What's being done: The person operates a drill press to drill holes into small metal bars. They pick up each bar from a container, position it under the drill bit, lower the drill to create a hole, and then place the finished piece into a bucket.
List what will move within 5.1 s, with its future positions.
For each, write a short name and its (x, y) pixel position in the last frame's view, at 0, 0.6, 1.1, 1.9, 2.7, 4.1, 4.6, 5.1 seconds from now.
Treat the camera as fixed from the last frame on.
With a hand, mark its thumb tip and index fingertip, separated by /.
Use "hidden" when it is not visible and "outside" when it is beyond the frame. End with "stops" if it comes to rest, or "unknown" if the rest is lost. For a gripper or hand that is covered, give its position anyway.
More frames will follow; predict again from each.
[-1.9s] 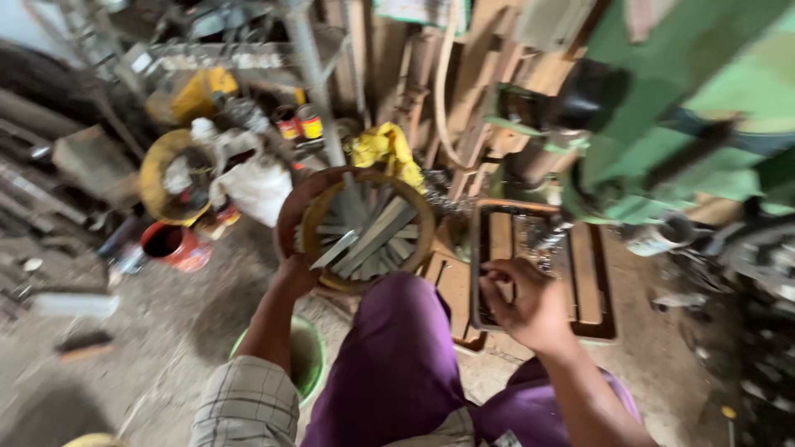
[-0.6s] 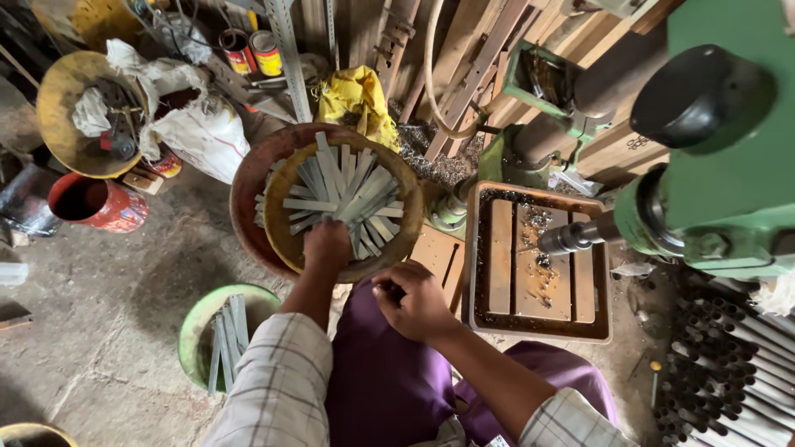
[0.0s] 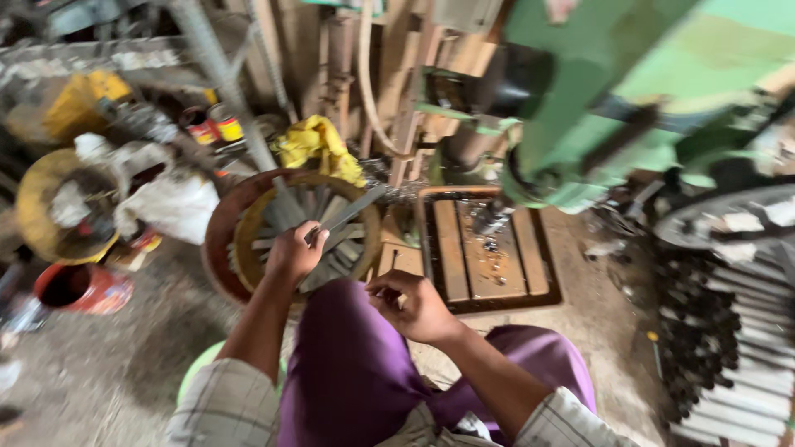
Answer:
flat grey metal bar: (335, 219) (407, 252) (408, 253) (411, 251) (412, 251) (403, 252) stops
drill press feed handwheel with lever handles: (733, 217) (733, 217) (727, 210) (720, 207) stops
left hand: (324, 233)/(318, 228) (395, 257)/(395, 249) (398, 257)/(400, 248) (400, 255)/(400, 247) (402, 254)/(403, 246) stops
right hand: (373, 302)/(370, 290) outside (763, 262)/(754, 249) (690, 247)/(676, 263) (687, 246)/(671, 255) (658, 237)/(651, 260) (658, 233)/(646, 256) (648, 236)/(639, 258)

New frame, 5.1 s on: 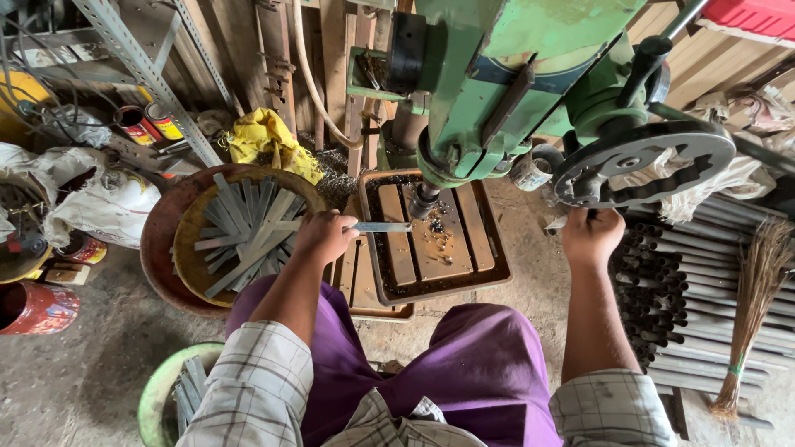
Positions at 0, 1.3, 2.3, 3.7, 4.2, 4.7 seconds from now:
flat grey metal bar: (352, 227) (329, 201) (357, 230) stops
drill press feed handwheel with lever handles: (641, 164) (618, 155) stops
left hand: (356, 232)/(354, 222) (329, 210)/(336, 199) (366, 237)/(368, 224) (366, 235)/(369, 224) (366, 236)/(369, 224) (362, 240)/(361, 230)
right hand: (580, 194)/(573, 216) (594, 212)/(604, 237) (587, 210)/(591, 231) (584, 207)/(585, 229) (582, 202)/(589, 227) (582, 200)/(586, 223)

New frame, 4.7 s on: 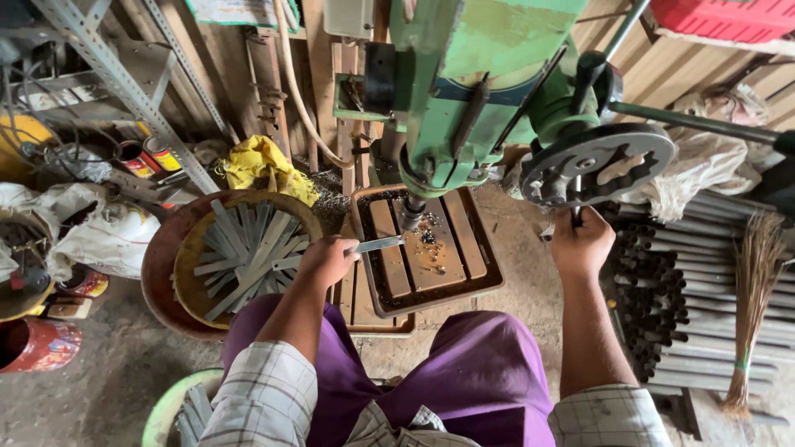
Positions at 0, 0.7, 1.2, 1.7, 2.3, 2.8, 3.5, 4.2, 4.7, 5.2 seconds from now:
flat grey metal bar: (349, 251) (350, 248) (353, 247) (350, 246) (312, 244) (145, 397) hidden hidden hidden hidden
flat grey metal bar: hidden hidden hidden hidden hidden (224, 285) (204, 264) (266, 228) (356, 242) (365, 240)
left hand: (357, 256)/(356, 247) (358, 255)/(356, 246) (359, 253)/(357, 244) (358, 251)/(356, 244) (328, 245)/(325, 238) (154, 408)/(139, 405) (238, 290)/(235, 286) (287, 241)/(289, 230) (355, 247)/(356, 238) (354, 245)/(357, 236)
right hand: (566, 206)/(572, 227) (562, 202)/(568, 226) (562, 200)/(567, 219) (552, 198)/(552, 206) (577, 271)/(614, 258) (288, 328)/(276, 304) (259, 323)/(257, 310) (321, 304)/(313, 292) (728, 225)/(735, 198) (631, 220)/(624, 205)

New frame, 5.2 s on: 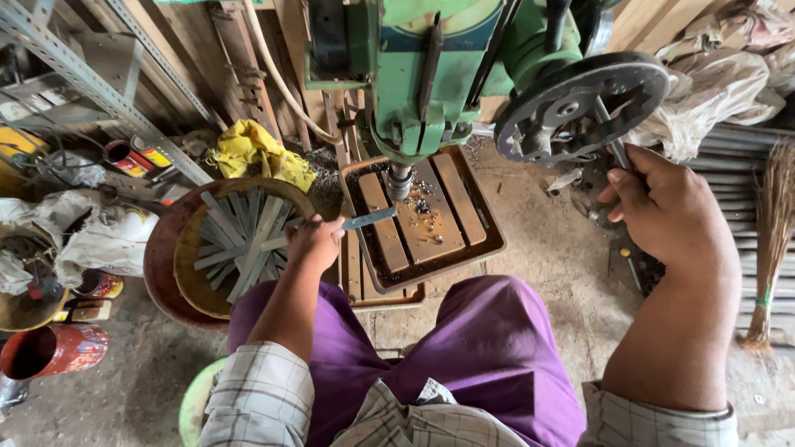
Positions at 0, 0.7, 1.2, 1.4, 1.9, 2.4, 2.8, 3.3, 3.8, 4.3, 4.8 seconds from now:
flat grey metal bar: (330, 227) (329, 231) (327, 231) (327, 231) (325, 230) (313, 232) (309, 233) (316, 233) (318, 232) (320, 233) (308, 232)
drill press feed handwheel with lever handles: (580, 107) (596, 115) (596, 114) (596, 113) (594, 116) (597, 114) (598, 114) (589, 116) (591, 118) (583, 122) (579, 119)
right hand: (616, 178)/(609, 162) (578, 181)/(567, 184) (573, 181)/(561, 180) (574, 180)/(562, 179) (563, 171)/(562, 178) (558, 169)/(561, 177) (558, 168)/(562, 185) (554, 165)/(558, 179) (557, 168)/(560, 183) (544, 168)/(549, 168) (565, 188)/(578, 195)

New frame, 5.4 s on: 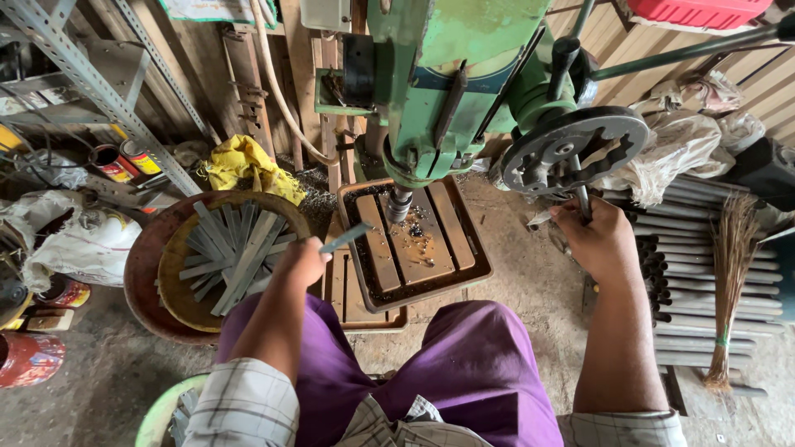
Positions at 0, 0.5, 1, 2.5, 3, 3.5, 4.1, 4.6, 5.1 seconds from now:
flat grey metal bar: (317, 252) (309, 222) (308, 212) (325, 260) (321, 251) (329, 245) stops
drill press feed handwheel with lever handles: (574, 150) (572, 151) (579, 152) (585, 153) (581, 154) (586, 156) (584, 155) (587, 158) (589, 158)
left hand: (326, 255)/(324, 257) (314, 223)/(321, 225) (314, 222)/(303, 214) (350, 257)/(329, 256) (349, 244)/(328, 249) (354, 238)/(336, 240) stops
right hand: (555, 214)/(565, 219) (554, 213)/(566, 225) (554, 212)/(564, 220) (592, 205)/(605, 206) (590, 206)/(599, 207) (579, 214)/(593, 216) (558, 214)/(572, 220) (552, 214)/(563, 216) (548, 212)/(557, 214)

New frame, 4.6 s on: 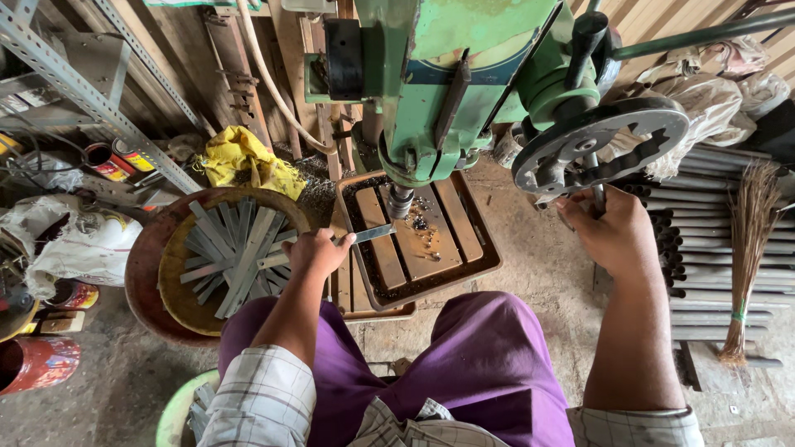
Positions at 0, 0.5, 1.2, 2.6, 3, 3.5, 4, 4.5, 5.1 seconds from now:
drill press feed handwheel with lever handles: (599, 145) (601, 145) (595, 145) (575, 141) (586, 141) (592, 140) (596, 139) (604, 140) (593, 139)
right hand: (561, 207)/(572, 208) (557, 204)/(566, 205) (557, 184)/(566, 201) (553, 175)/(559, 194) (555, 180)/(560, 194) (554, 178)/(560, 196) (556, 179)/(559, 190) (554, 186)/(553, 196) (614, 196)/(623, 191)

